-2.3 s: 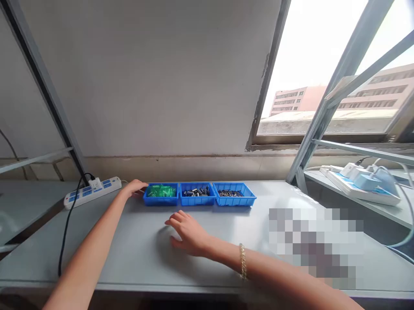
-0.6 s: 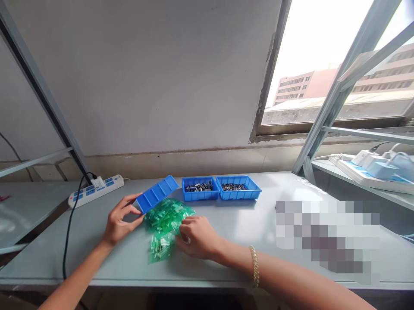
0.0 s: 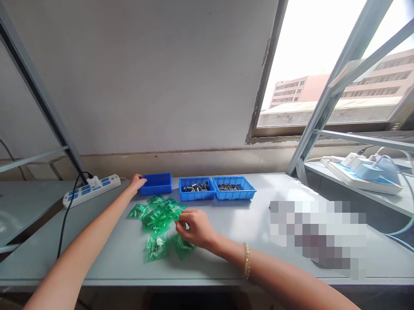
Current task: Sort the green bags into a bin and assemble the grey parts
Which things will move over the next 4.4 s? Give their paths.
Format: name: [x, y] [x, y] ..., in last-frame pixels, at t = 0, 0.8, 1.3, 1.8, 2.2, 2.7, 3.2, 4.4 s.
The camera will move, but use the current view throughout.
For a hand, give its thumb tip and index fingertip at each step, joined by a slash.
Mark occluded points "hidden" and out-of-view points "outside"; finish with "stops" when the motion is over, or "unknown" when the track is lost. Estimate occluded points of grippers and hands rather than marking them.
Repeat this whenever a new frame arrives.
blue plastic bin: [155, 184] [163, 187] stops
blue plastic bin: [197, 189] [197, 189] [197, 189] [197, 189] [197, 188] [197, 186] [198, 198] [192, 204]
pile of grey cylinders: [195, 188] [195, 188] [195, 188] [195, 188] [195, 188] [196, 187] [196, 200] [193, 210]
left hand: [148, 171]/[147, 169] [146, 230]/[143, 199] [167, 237]/[169, 210] [167, 198]/[167, 188] [166, 197]/[167, 190] [163, 196]/[168, 189] [227, 293]/[240, 271] [229, 268]/[241, 257]
right hand: [178, 223]/[185, 233] [191, 256]/[180, 210] [178, 230]/[172, 212] [193, 181]/[191, 177] unknown

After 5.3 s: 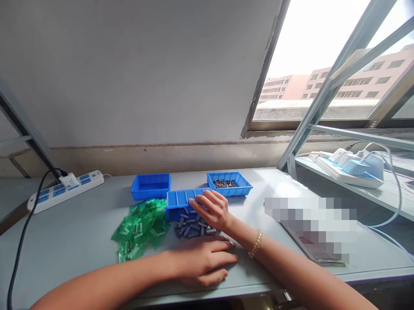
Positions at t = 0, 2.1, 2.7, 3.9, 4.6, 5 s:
blue plastic bin: [186, 205] [192, 185] [199, 180] stops
left hand: [229, 276]/[240, 264] [229, 274]/[239, 261] [144, 258]/[151, 213] [153, 190]/[156, 185] [154, 194]/[155, 187] [145, 188]/[152, 183]
right hand: [193, 202]/[190, 204] [185, 176]/[184, 170] [217, 248]/[210, 209] [206, 190]/[199, 186] [211, 178]/[205, 177] [225, 175]/[223, 171]

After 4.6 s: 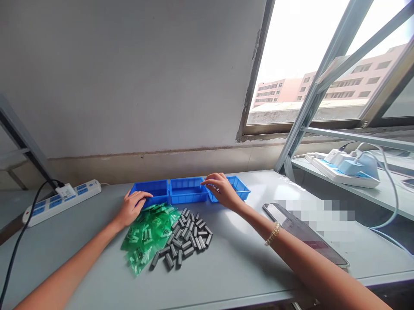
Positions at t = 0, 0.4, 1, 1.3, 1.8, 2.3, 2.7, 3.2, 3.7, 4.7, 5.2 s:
blue plastic bin: [233, 188] [227, 188] [221, 206] [209, 208] [204, 207] [197, 205] [197, 205] [198, 203] [203, 197] [229, 188] [225, 187]
pile of metal rivets: [228, 189] [228, 189] [218, 208] [207, 209] [201, 211] [198, 216] [203, 221] [205, 226] stops
left hand: [151, 202]/[152, 194] [141, 196]/[149, 191] [159, 274]/[162, 226] [166, 258]/[167, 222] outside/[254, 279] outside/[250, 263] outside/[249, 264] outside/[250, 263] outside/[250, 263] [229, 269]/[237, 246] [169, 198]/[169, 189]
right hand: [208, 183]/[202, 183] [222, 179]/[221, 176] [223, 187]/[217, 190] [214, 191]/[207, 192] [216, 194]/[201, 193] [209, 201]/[197, 197] [208, 203]/[197, 198] [211, 204]/[200, 199] [218, 200]/[213, 195] [225, 177]/[223, 174] [221, 178]/[220, 175]

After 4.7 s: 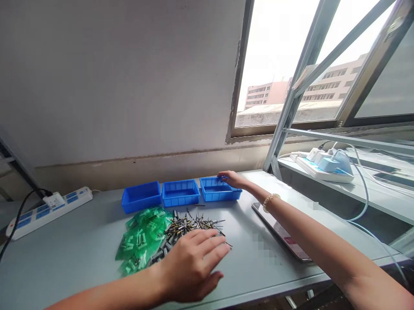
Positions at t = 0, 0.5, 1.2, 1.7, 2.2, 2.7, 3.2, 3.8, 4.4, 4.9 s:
pile of metal rivets: [193, 225] [193, 225] [193, 225] [193, 225] [185, 230] [180, 227] [184, 225] stops
left hand: [218, 270]/[225, 246] [161, 202]/[162, 193] [159, 205]/[161, 197] [140, 280]/[145, 226] [154, 279]/[158, 231] [154, 259]/[156, 222] [144, 205]/[145, 199] [145, 208]/[147, 204] [142, 205]/[149, 205] [134, 219]/[139, 215]
right hand: [217, 179]/[215, 176] [213, 180]/[212, 177] [210, 178]/[209, 174] [219, 267]/[211, 217] [195, 247]/[189, 212] [189, 230]/[182, 207] [204, 195]/[194, 192] [216, 194]/[206, 192] [217, 195]/[205, 192] [206, 200]/[198, 202]

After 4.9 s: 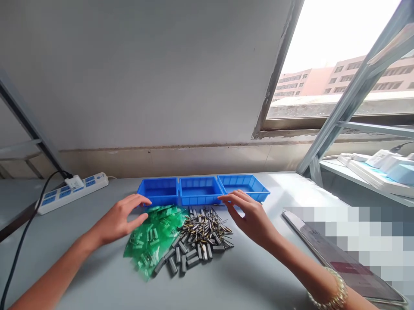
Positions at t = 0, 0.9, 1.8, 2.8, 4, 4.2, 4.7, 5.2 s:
small green bag: hidden [177, 215] [183, 231] [160, 193] stops
small green bag: hidden hidden hidden hidden [188, 239] [188, 240] [183, 229] [149, 194]
left hand: [146, 212]/[151, 208] [167, 212]/[166, 217] [170, 237]/[174, 240] [155, 209]/[159, 206] [169, 251]/[180, 253] [168, 252]/[184, 255] [176, 225]/[172, 223] [144, 190]/[145, 182]
right hand: [228, 201]/[218, 201] [185, 221]/[185, 217] [195, 230]/[192, 233] [203, 211]/[200, 211] [208, 236]/[202, 252] [208, 237]/[202, 254] [194, 224]/[193, 213] [198, 218]/[197, 217]

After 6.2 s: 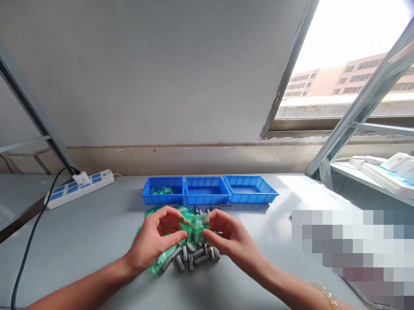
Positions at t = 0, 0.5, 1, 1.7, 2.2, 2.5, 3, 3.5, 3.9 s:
small green bag: [195, 227] [199, 238] [173, 195] [162, 190] stops
small green bag: hidden hidden [143, 239] [143, 239] [141, 239] [163, 208] [195, 230] [198, 238] [195, 226]
left hand: [186, 232]/[184, 226] [180, 241]/[185, 250] [168, 197]/[164, 196] [149, 208]/[158, 212] [136, 241]/[142, 231] [163, 216]/[152, 213] [187, 230]/[181, 233] [178, 250]/[188, 259] [183, 222]/[178, 224]
right hand: [200, 231]/[208, 232] [218, 230]/[211, 246] [207, 220]/[203, 213] [206, 222]/[201, 222] [203, 223]/[200, 225] [201, 223]/[197, 221] [203, 229]/[203, 233] [218, 236]/[213, 254] [207, 225]/[207, 211]

